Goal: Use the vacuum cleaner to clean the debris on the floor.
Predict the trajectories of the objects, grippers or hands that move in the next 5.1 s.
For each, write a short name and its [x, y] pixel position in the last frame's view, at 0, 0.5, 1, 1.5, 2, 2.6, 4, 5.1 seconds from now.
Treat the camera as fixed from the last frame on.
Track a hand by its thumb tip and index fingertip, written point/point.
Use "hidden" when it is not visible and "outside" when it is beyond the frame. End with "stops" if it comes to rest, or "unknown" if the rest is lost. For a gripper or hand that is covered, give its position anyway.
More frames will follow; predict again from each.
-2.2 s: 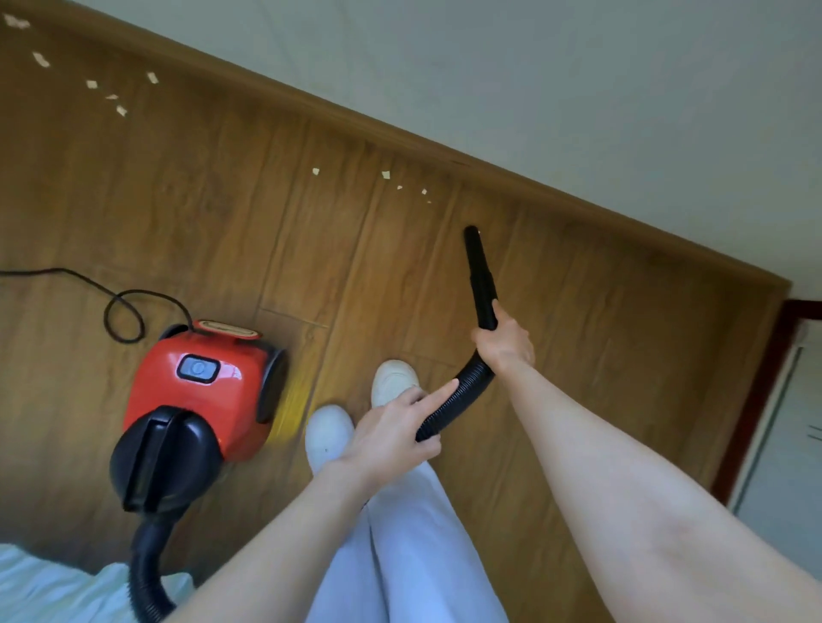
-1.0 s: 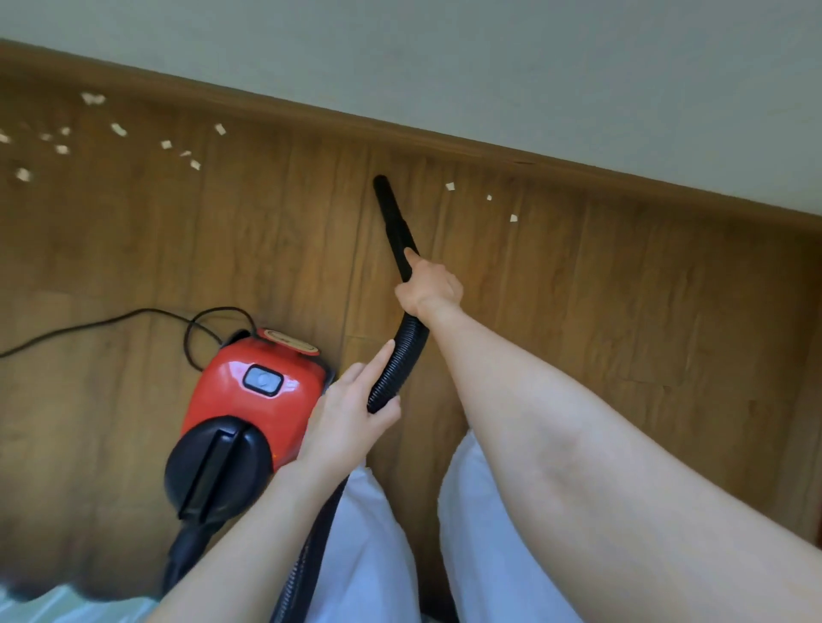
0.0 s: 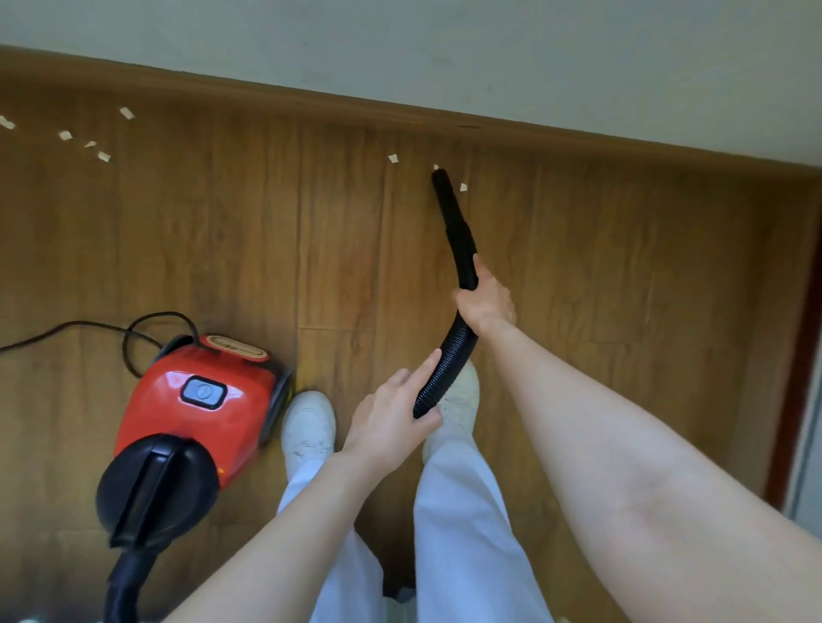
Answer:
black vacuum hose with nozzle: [457, 344] [497, 342] [352, 313] [282, 328] [421, 336] [389, 300] [84, 265] [1, 239]
left hand: [436, 401]/[437, 338] [466, 399]/[476, 334] [334, 377]/[321, 310] [264, 404]/[238, 332] [398, 409]/[394, 338] [361, 371]/[353, 298] [41, 343]/outside outside
right hand: [461, 290]/[480, 252] [510, 284]/[528, 262] [357, 247]/[382, 213] [276, 269]/[291, 225] [413, 284]/[426, 245] [383, 248]/[401, 207] [88, 205]/[108, 162] outside/[5, 144]

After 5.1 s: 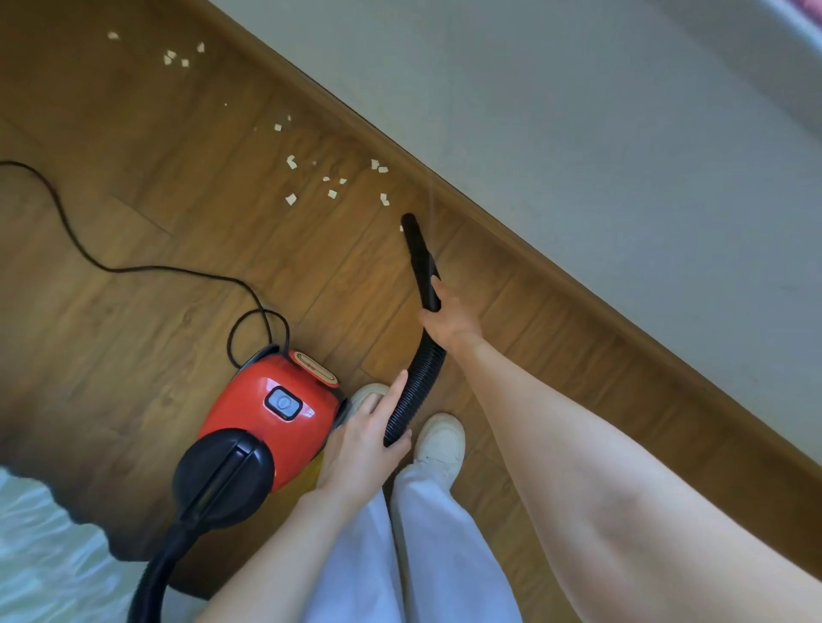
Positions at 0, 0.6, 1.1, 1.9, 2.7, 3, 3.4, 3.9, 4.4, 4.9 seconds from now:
black vacuum hose with nozzle: [428, 360] [293, 319] [212, 292] [371, 355] [241, 336] [155, 322] [128, 311] [264, 351] [233, 315] [109, 228]
left hand: [408, 427]/[403, 364] [255, 380]/[254, 315] [176, 352]/[164, 286] [322, 405]/[338, 349] [189, 383]/[200, 323] [87, 362]/[113, 303] [65, 354]/[88, 290] [202, 388]/[231, 332] [172, 349]/[193, 293] [54, 273]/[55, 207]
right hand: [424, 310]/[437, 273] [302, 269]/[322, 234] [228, 240]/[252, 207] [390, 309]/[417, 279] [269, 289]/[298, 257] [192, 276]/[226, 246] [178, 265]/[219, 238] [304, 311]/[344, 292] [272, 276]/[317, 257] [144, 186]/[180, 154]

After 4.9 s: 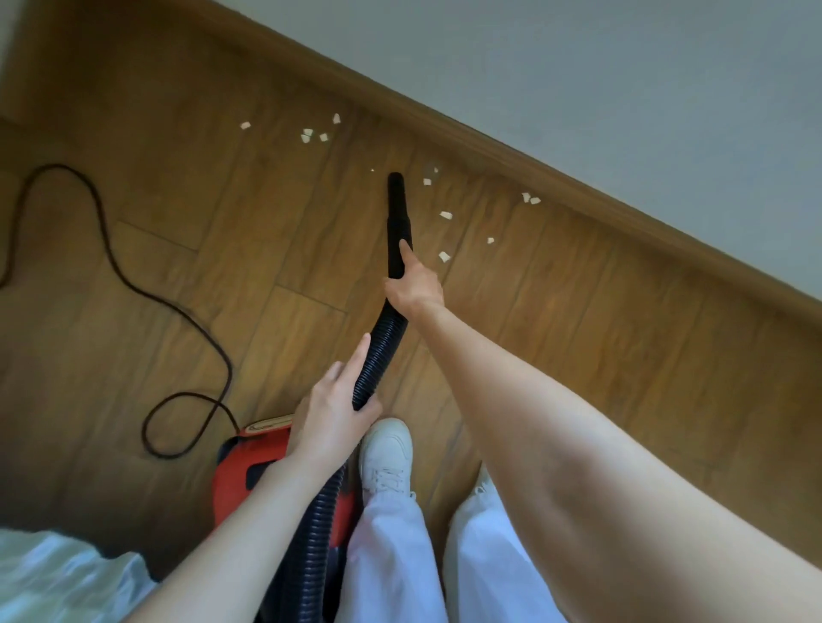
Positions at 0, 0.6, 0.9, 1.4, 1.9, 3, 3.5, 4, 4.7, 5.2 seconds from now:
black vacuum hose with nozzle: [388, 330] [315, 286] [411, 312] [545, 395] [481, 422] [302, 262] [283, 239] [414, 289] [561, 414] [518, 385]
left hand: [376, 392]/[366, 325] [310, 346]/[285, 284] [396, 369]/[388, 308] [521, 450]/[529, 390] [469, 489]/[468, 422] [304, 318]/[270, 264] [284, 293]/[250, 241] [397, 344]/[389, 284] [542, 471]/[555, 411] [502, 440]/[510, 380]
right hand: [391, 278]/[407, 237] [310, 237]/[318, 193] [411, 267]/[421, 228] [540, 348]/[556, 318] [475, 368]/[491, 330] [290, 222]/[293, 177] [272, 203]/[272, 160] [412, 248]/[421, 211] [556, 367]/[570, 335] [516, 338]/[526, 302]

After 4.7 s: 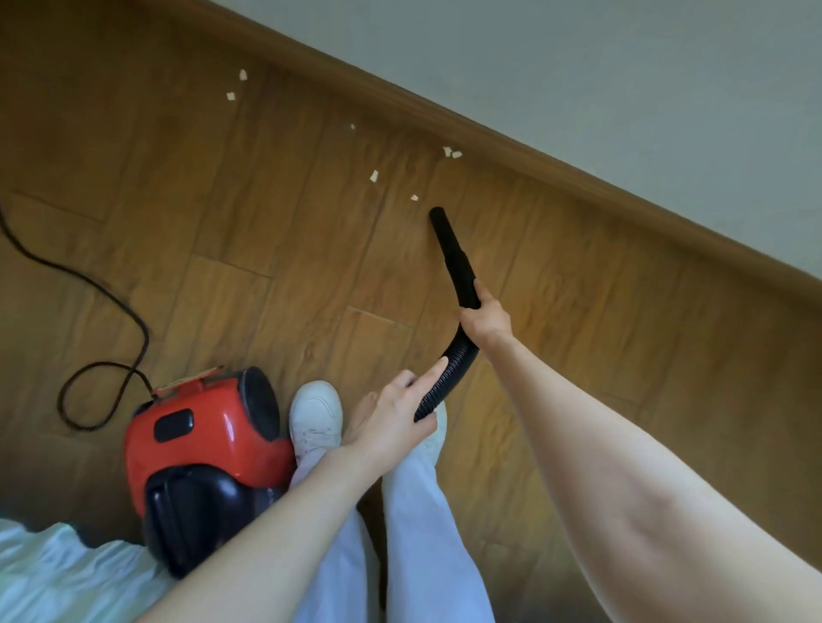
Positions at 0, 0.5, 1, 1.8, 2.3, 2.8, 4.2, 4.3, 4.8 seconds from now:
black vacuum hose with nozzle: [461, 352] [417, 327] [281, 257] [248, 200] [379, 257] [472, 297] [272, 235] [254, 219] [233, 194]
left hand: [432, 403]/[443, 345] [394, 377]/[398, 318] [264, 312]/[250, 248] [234, 253]/[210, 192] [346, 304]/[348, 243] [435, 336]/[451, 285] [257, 288]/[236, 227] [239, 273]/[216, 211] [220, 247]/[192, 185]
right hand: [463, 310]/[479, 279] [419, 283]/[432, 248] [289, 213]/[298, 172] [251, 159]/[257, 114] [385, 224]/[401, 190] [480, 263]/[502, 236] [276, 192]/[281, 148] [256, 176]/[259, 132] [235, 155]/[238, 110]

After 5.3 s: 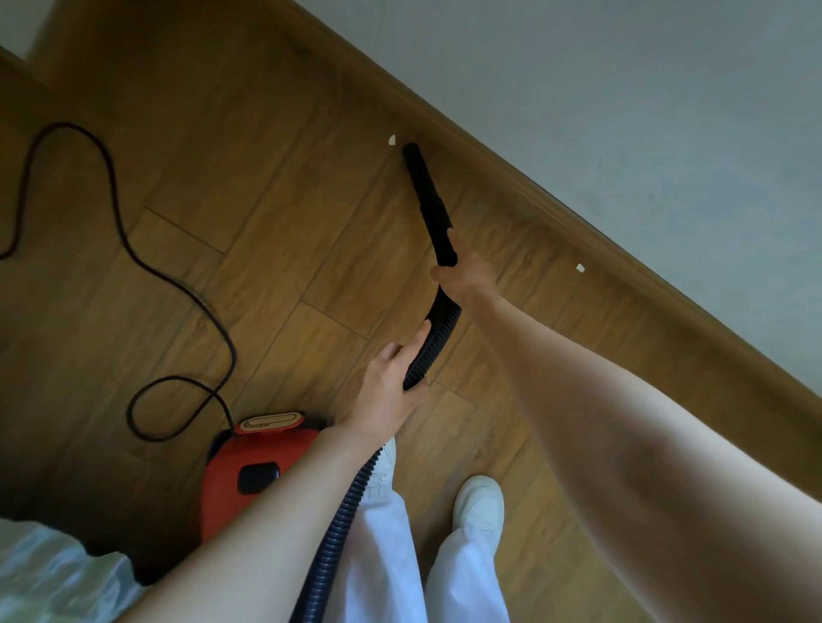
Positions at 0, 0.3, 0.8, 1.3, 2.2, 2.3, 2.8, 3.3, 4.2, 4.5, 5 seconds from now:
black vacuum hose with nozzle: [443, 316] [401, 300] [417, 317] [474, 367] [609, 482] [602, 473] [549, 425] [568, 440] [466, 550] outside [427, 614]
left hand: [426, 375]/[423, 314] [390, 361]/[383, 299] [402, 384]/[395, 318] [457, 432]/[463, 372] [601, 540]/[636, 502] [595, 530]/[628, 492] [537, 488]/[567, 440] [564, 497]/[589, 449] outside outside [277, 606]/[252, 563]
right hand: [442, 269]/[454, 225] [401, 251]/[410, 204] [414, 268]/[423, 221] [478, 320]/[493, 278] [634, 446]/[654, 423] [628, 435]/[648, 412] [568, 380]/[586, 349] [588, 397]/[605, 369] [420, 481]/[414, 396] [315, 583]/[283, 494] [333, 556]/[316, 489]

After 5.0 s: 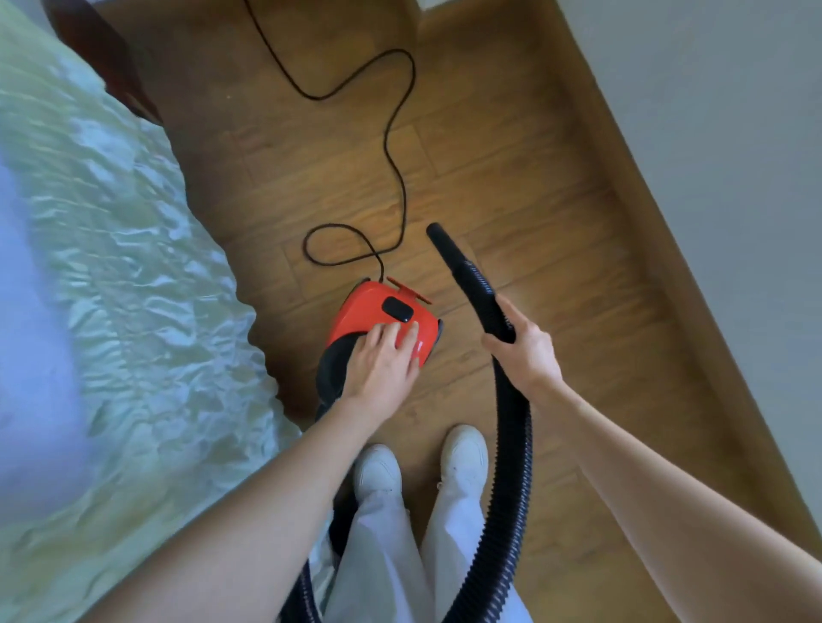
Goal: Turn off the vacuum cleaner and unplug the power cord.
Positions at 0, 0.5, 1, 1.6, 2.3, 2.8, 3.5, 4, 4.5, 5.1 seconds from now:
black vacuum hose with nozzle: [514, 424] [502, 433] [504, 434] [495, 424] [510, 417] [522, 430] [522, 391] stops
left hand: [414, 357]/[409, 324] [409, 335]/[411, 305] [401, 344]/[396, 305] [397, 338]/[394, 304] [397, 356]/[394, 324] [395, 353]/[390, 323] [475, 389]/[436, 230] unknown
right hand: [487, 334]/[497, 291] [492, 351]/[506, 321] [494, 345]/[509, 318] [479, 338]/[490, 308] [490, 328]/[501, 303] [481, 333]/[485, 303] [740, 386]/[723, 264] unknown

